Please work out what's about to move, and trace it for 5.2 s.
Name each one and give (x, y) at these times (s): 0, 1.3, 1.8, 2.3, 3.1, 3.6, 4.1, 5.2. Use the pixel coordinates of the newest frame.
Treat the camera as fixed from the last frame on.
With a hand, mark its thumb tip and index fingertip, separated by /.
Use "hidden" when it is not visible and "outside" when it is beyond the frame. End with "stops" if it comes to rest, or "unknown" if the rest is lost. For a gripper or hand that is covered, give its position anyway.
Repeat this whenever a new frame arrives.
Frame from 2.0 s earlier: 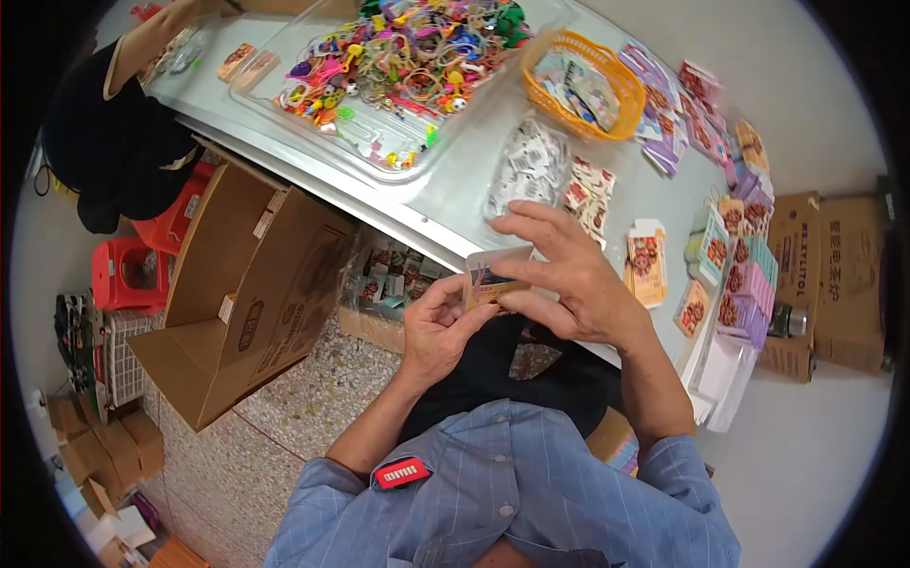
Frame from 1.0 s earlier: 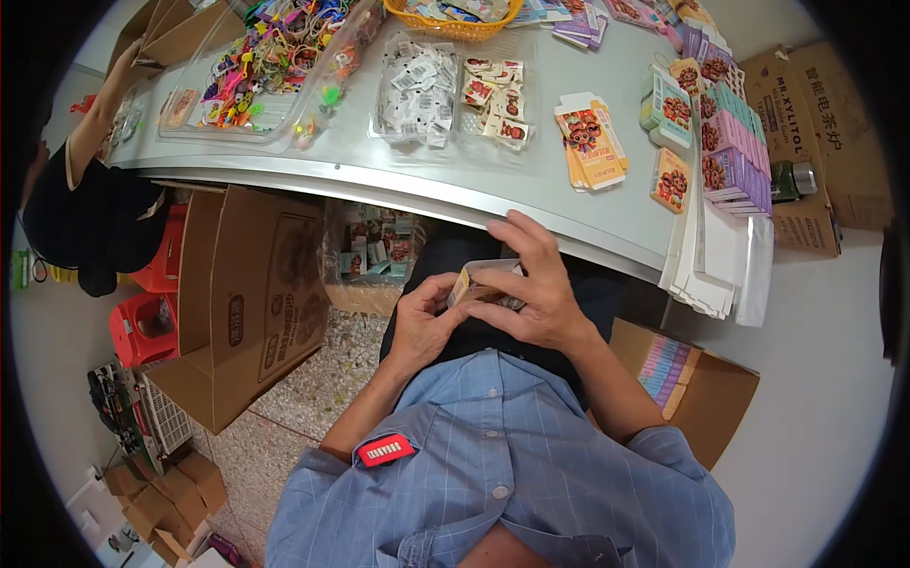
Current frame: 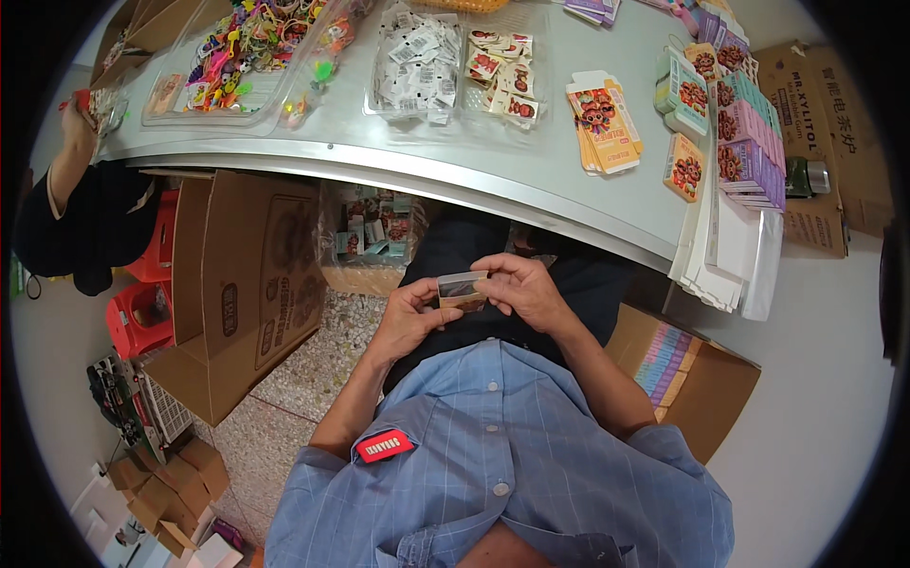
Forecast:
orange printed small box: (462, 293) (459, 289) (461, 292) (462, 291) (463, 282) (521, 243) (694, 161) (694, 161)
orange printed small box: (604, 122) (604, 122) (604, 122) (604, 122) (604, 122) (604, 122) (604, 122) (469, 250)
left hand: (455, 312)/(455, 289) (441, 286)/(446, 274) (450, 281)/(454, 270) (449, 284)/(452, 275) (453, 280)/(444, 246) (498, 243)/(484, 213) (518, 253)/(514, 230) (491, 278)/(493, 217)
right hand: (482, 281)/(473, 269) (474, 290)/(467, 274) (478, 281)/(471, 273) (475, 288)/(472, 277) (483, 268)/(478, 254) (512, 283)/(540, 219) (616, 151)/(661, 121) (493, 273)/(490, 256)

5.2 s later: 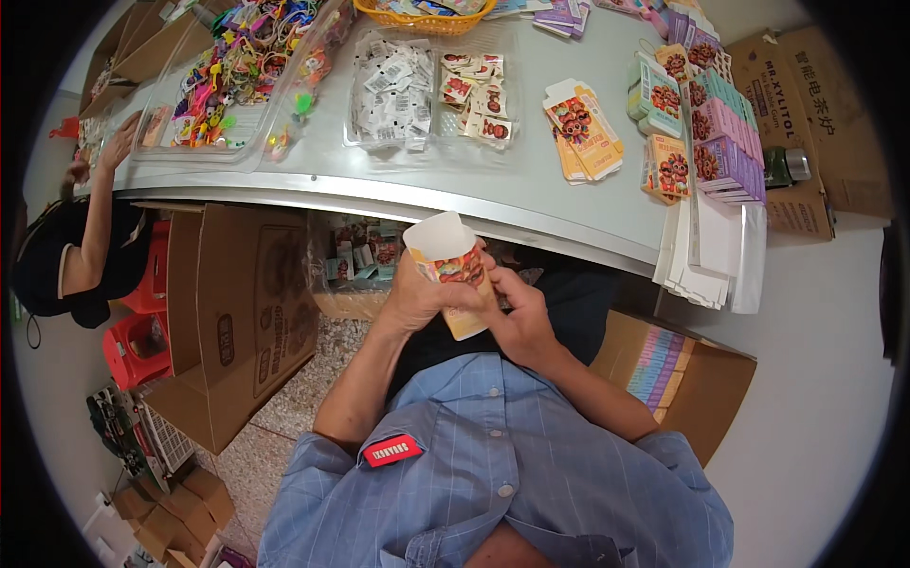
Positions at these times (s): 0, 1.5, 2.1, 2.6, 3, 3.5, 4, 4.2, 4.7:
orange printed small box: (454, 273) (451, 333) (452, 335) (453, 295) (411, 299) (416, 297) (409, 273) (413, 267) (416, 259)
left hand: (475, 298)/(475, 238) (438, 314)/(438, 301) (437, 315)/(442, 307) (394, 309)/(391, 293) (400, 286)/(405, 268) (405, 289)/(409, 280) (402, 271)/(405, 257) (409, 270)/(404, 250) (413, 265)/(407, 244)
right hand: (478, 293)/(474, 277) (465, 305)/(459, 301) (459, 311)/(453, 305) (465, 309)/(462, 287) (466, 264)/(458, 254) (445, 7)/outside (449, 5)/outside outside outside

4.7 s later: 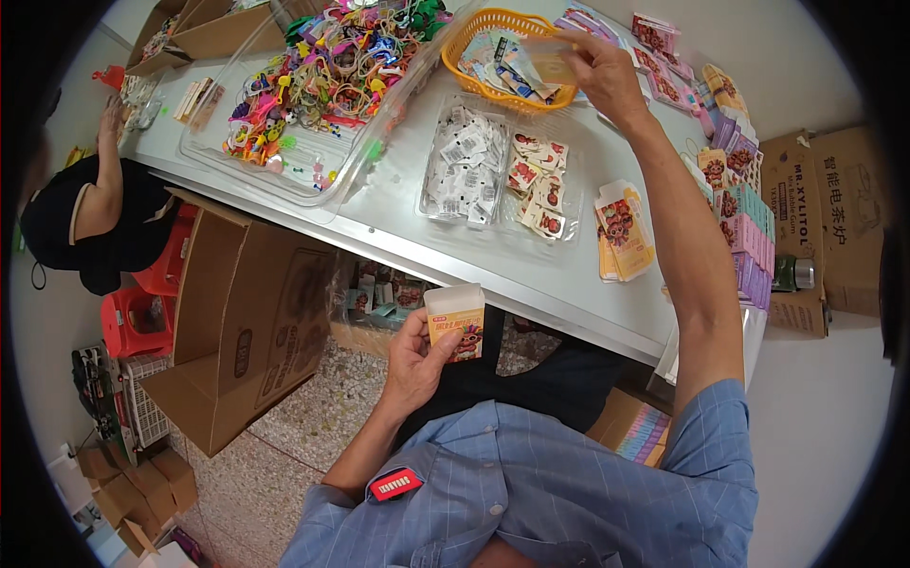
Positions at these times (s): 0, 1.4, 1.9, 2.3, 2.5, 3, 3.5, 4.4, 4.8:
orange printed small box: (456, 328) (490, 321) (482, 323) (486, 307) (485, 310) (482, 311) (478, 311) (473, 309) (471, 302)
pastel card packet: (549, 60) (496, 301) (485, 304) (489, 288) (488, 290) (484, 294) (482, 294) (477, 292) (472, 283)
small yellow picture card: hidden hidden (528, 166) (513, 273) (497, 278) (494, 295) hidden hidden hidden
small white sachet: hidden hidden hidden hidden hidden hidden hidden (491, 122) (499, 207)
left hand: (454, 334)/(450, 312) (485, 339)/(478, 306) (479, 336)/(471, 307) (481, 322)/(472, 294) (485, 326)/(476, 297) (479, 328)/(472, 297) (475, 329)/(467, 299) (471, 328)/(462, 298) (468, 321)/(459, 292)
right hand: (562, 53)/(558, 38) (551, 242)/(549, 218) (533, 167)/(529, 156) (536, 265)/(535, 255) (521, 295)/(519, 291) (516, 293)/(513, 284) (498, 171)/(488, 145) (493, 137)/(503, 136) (501, 230)/(501, 221)

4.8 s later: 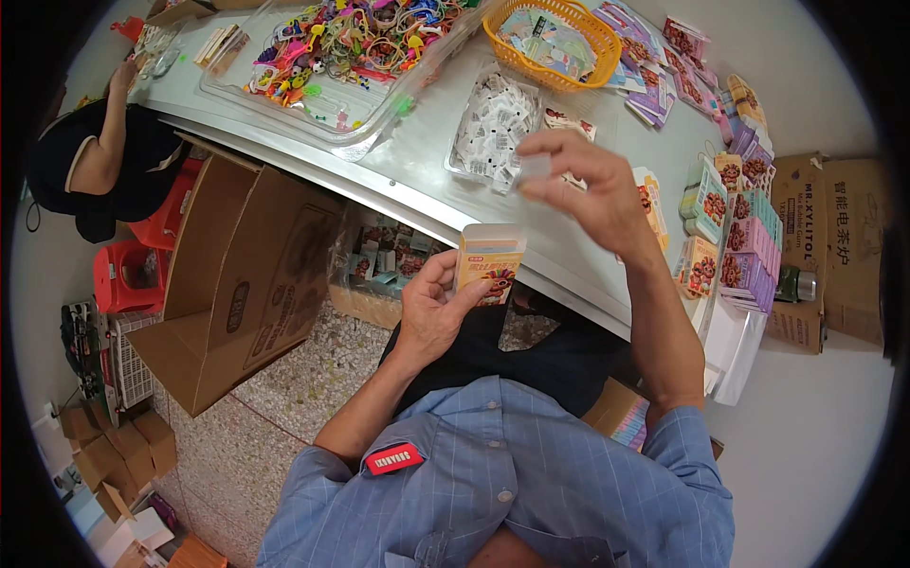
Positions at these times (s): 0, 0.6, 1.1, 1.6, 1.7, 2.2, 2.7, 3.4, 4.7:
orange printed small box: (489, 266) (494, 271) (452, 250) (422, 264) (423, 260) (419, 262) (415, 263) (415, 226) (469, 259)
small green toy: hidden hidden (309, 92) (309, 92) (306, 90) (300, 109) (317, 87) (362, 35) hidden
left hand: (484, 284)/(477, 254) (490, 291)/(483, 259) (447, 274)/(438, 244) (421, 281)/(412, 257) (420, 279)/(411, 255) (419, 280)/(410, 258) (416, 281)/(407, 259) (413, 243)/(405, 219) (465, 283)/(458, 255)
right hand: (533, 190)/(533, 182) (526, 262)/(524, 247) (359, 63)/(346, 53) (325, 87)/(323, 85) (324, 89)/(325, 83) (317, 120)/(300, 117) (328, 126)/(332, 120) (389, 37)/(396, 44) (382, 6)/outside

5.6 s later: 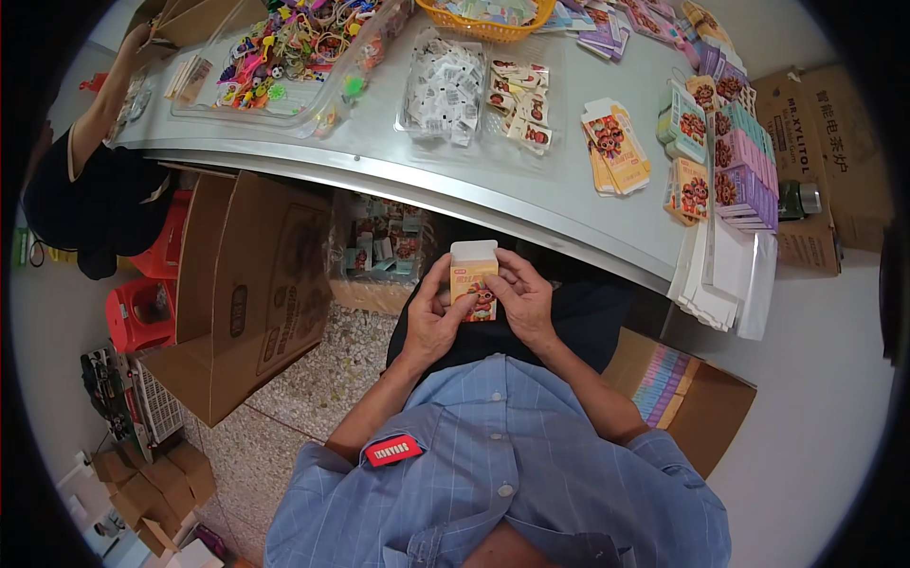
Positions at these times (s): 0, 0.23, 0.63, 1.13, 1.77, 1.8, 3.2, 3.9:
orange printed small box: (473, 285) (474, 311) (469, 314) (459, 320) stops
left hand: (472, 299)/(452, 256) (468, 314)/(461, 280) (458, 319)/(455, 289) (443, 310)/(444, 301) (446, 312)/(444, 300) (446, 311)/(444, 299) (450, 311)/(452, 300) (450, 305)/(452, 299)
right hand: (491, 282)/(494, 258) (481, 302)/(477, 294) (472, 310)/(466, 288) (473, 308)/(472, 298) stops

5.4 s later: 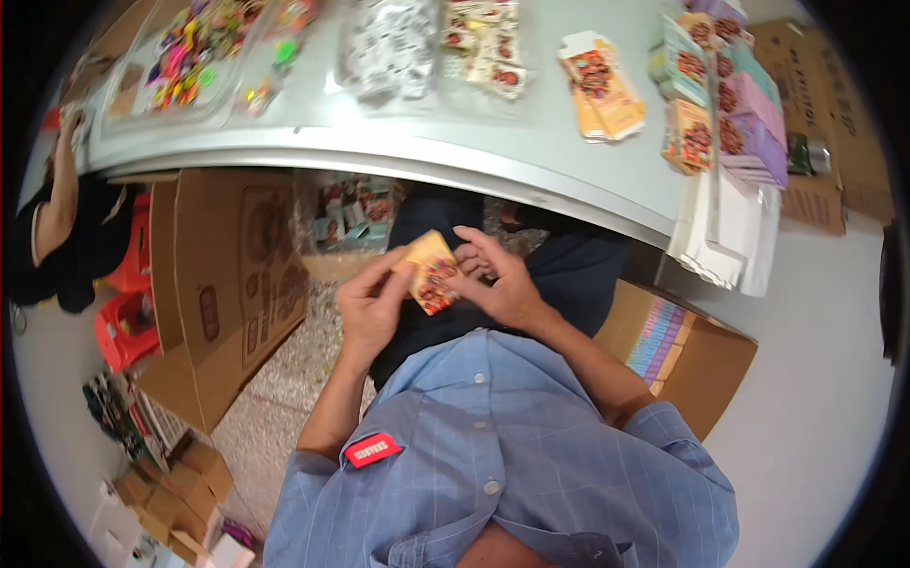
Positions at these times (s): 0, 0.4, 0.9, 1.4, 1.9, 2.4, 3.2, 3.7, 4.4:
orange printed small box: (432, 273) (562, 170) (694, 126) (686, 125) (703, 134) stops
flat orange printed box: (601, 85) (601, 85) (601, 85) (601, 85) (601, 85) (597, 72) (603, 69) (612, 55) (615, 37)
left hand: (411, 270)/(410, 251) (486, 212)/(465, 161) (491, 255)/(488, 236) (480, 254)/(476, 238) (478, 250)/(474, 236) (475, 250)/(472, 236) (471, 250)/(469, 236) (462, 262)/(459, 248) (484, 275)/(483, 257)
right hand: (452, 286)/(456, 237) (557, 225)/(591, 187) (672, 143)/(708, 126) (671, 140)/(703, 126) (603, 94)/(647, 70) (592, 91)/(634, 69) (596, 76)/(647, 60) (616, 55)/(640, 55) (641, 42)/(647, 27)

